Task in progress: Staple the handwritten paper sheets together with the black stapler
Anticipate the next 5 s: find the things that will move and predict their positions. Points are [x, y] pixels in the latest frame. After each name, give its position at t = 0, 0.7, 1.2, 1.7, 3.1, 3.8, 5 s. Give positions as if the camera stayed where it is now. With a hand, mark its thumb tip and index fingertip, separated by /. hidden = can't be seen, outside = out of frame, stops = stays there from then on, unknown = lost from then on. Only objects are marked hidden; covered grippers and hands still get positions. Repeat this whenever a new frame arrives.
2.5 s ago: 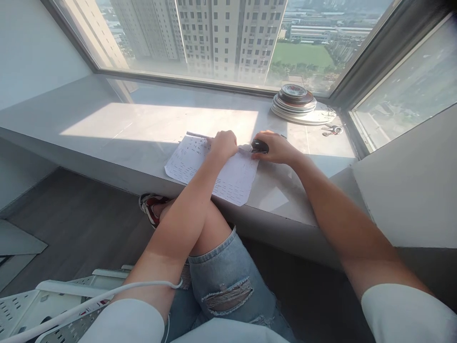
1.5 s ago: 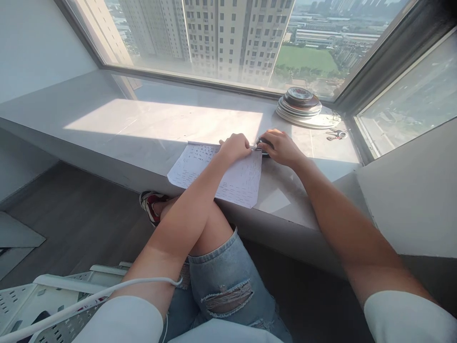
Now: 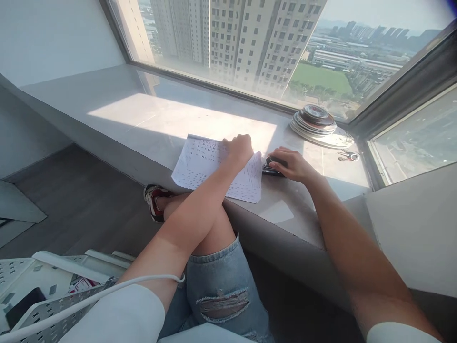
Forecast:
handwritten paper sheets: [218, 169] [222, 172] [223, 174] [224, 174] [223, 176] [224, 176] [221, 173]
left hand: [245, 151]/[248, 150] [255, 156]/[256, 160] [254, 158]/[257, 161] [256, 157]/[257, 161] [272, 148]/[269, 156] [268, 150]/[271, 157] [250, 158]/[257, 157]
right hand: [269, 163]/[268, 164] [268, 160]/[269, 160] [273, 145]/[282, 160] [269, 147]/[277, 162] [266, 153]/[271, 165] [266, 155]/[270, 165] [274, 145]/[275, 163]

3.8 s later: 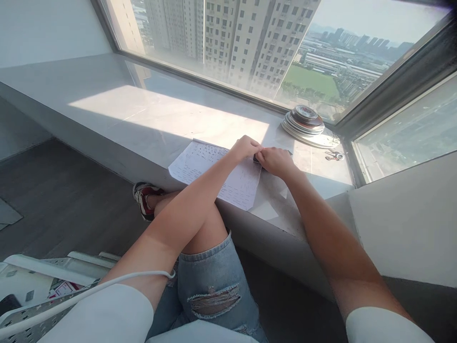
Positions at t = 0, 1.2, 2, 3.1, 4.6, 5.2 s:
black stapler: [261, 159] [268, 158] [276, 159] [276, 158] [276, 172] [270, 166]
left hand: [260, 148]/[263, 155] [243, 156]/[250, 155] [245, 160]/[249, 156] [242, 162]/[250, 157] [312, 184]/[317, 193] [317, 200]/[315, 209]
right hand: [258, 153]/[262, 163] [266, 144]/[267, 162] [274, 145]/[281, 158] [275, 144]/[278, 159] [294, 168]/[301, 180] [272, 174]/[272, 162]

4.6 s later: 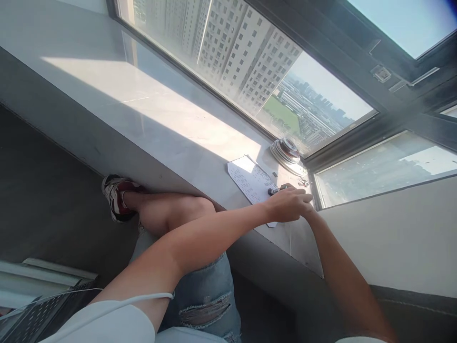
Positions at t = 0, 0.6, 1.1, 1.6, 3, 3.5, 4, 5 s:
black stapler: [274, 191] [272, 186] [275, 190] [275, 190] [242, 170] [256, 180] stops
left hand: [297, 206]/[299, 213] [299, 219]/[296, 226] [298, 216]/[294, 224] [300, 213]/[296, 221] [292, 191]/[288, 200] [242, 157]/[251, 160] [248, 165]/[250, 174] [242, 159]/[248, 166]
right hand: [282, 190]/[286, 200] [265, 191]/[265, 181] [289, 176]/[283, 177] [267, 174]/[264, 168] [246, 162]/[244, 160] [278, 168]/[271, 168] [262, 191]/[263, 184] [272, 183]/[264, 181]

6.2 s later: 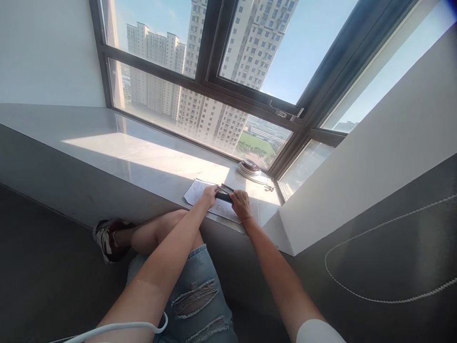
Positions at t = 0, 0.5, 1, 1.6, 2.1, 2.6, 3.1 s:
black stapler: [226, 194] [234, 190] [232, 196] [231, 197] stops
left hand: [220, 184]/[219, 185] [209, 178]/[214, 180] [234, 191]/[234, 191] [227, 185]/[228, 187] [209, 177]/[209, 173] [197, 178]/[201, 175] [200, 171]/[208, 168]
right hand: [235, 200]/[229, 198] [234, 193]/[239, 193] [234, 193]/[233, 188] [248, 189]/[246, 191] [249, 194]/[249, 195] [254, 198]/[251, 193] [253, 198]/[250, 196]

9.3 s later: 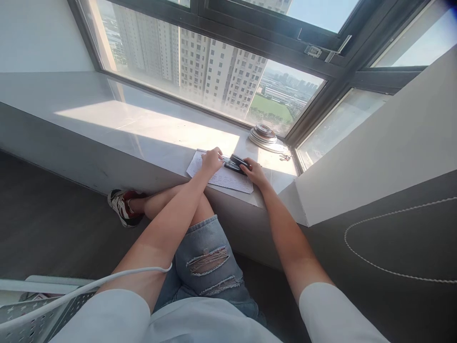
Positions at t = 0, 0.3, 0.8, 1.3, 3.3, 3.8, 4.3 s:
left hand: [220, 161]/[222, 157] [220, 162]/[223, 159] [227, 164]/[227, 161] [230, 167]/[230, 162] [233, 152]/[232, 156] [234, 151]/[232, 154] [227, 149]/[225, 152]

